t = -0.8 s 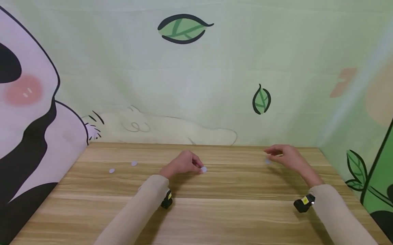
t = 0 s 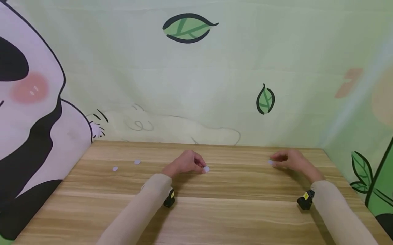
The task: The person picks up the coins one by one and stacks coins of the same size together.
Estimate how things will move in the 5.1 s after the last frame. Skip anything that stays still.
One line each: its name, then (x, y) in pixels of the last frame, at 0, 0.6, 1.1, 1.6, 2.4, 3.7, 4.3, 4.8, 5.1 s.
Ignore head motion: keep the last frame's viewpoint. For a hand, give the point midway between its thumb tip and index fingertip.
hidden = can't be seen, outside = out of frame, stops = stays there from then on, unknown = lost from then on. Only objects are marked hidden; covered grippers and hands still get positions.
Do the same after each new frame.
small silver coin: (271, 162) (270, 163) (270, 163) (270, 163) (269, 160) (268, 162) (263, 161) (260, 161) (257, 161)
right hand: (262, 158) (263, 159) (261, 159) (262, 160) (261, 157) (260, 158) (256, 158) (253, 159) (251, 159)

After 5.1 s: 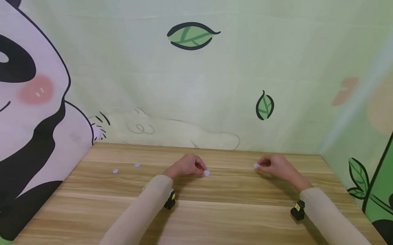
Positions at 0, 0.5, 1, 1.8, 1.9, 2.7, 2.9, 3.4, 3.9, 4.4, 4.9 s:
small silver coin: (257, 165) (253, 165) (249, 166) (240, 167) (239, 167) (228, 168) (226, 168) (221, 169) (217, 172) stops
right hand: (250, 163) (247, 162) (244, 162) (236, 164) (235, 164) (224, 165) (223, 165) (218, 167) (214, 169) stops

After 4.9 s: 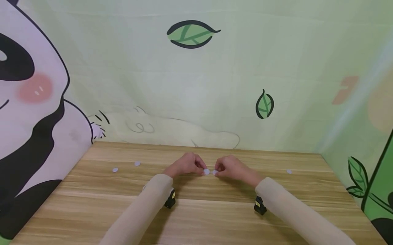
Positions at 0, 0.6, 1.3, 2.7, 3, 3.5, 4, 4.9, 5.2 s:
left hand: (203, 168) (203, 168) (203, 168) (159, 154) (144, 156) (139, 161) (140, 161) (142, 162) (144, 161)

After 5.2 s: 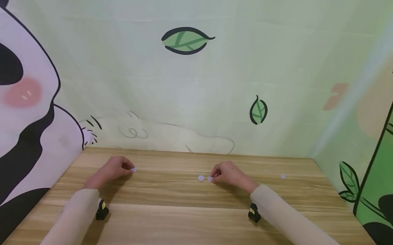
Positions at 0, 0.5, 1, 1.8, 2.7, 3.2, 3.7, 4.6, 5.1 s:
small silver coin: (134, 169) (137, 168) (139, 168) (144, 168) (157, 167) (170, 168) (182, 170) (197, 173) (203, 173)
left hand: (137, 167) (140, 164) (141, 165) (147, 164) (158, 164) (169, 166) (180, 168) (196, 170) (200, 170)

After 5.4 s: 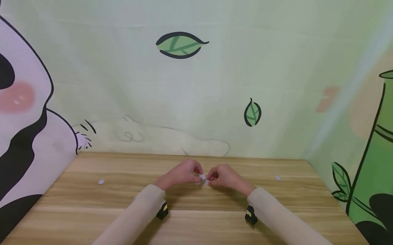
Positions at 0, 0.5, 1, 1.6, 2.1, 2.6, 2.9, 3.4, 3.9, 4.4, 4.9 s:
right hand: (205, 177) (205, 177) (205, 176) (206, 177) (206, 176) (206, 177) (206, 177) (205, 177) (209, 175) (232, 169) (250, 168)

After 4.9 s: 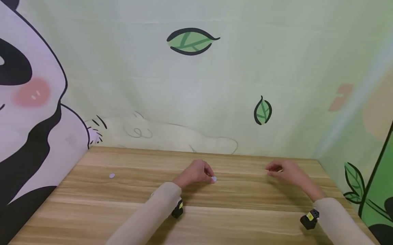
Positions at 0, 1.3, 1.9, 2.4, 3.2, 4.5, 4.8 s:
small silver coin: (287, 177) (287, 177) (286, 177) (286, 177) (285, 177) (278, 174) (273, 174)
right hand: (259, 167) (278, 171) (277, 173) (277, 174) (277, 174) (270, 172) (265, 171)

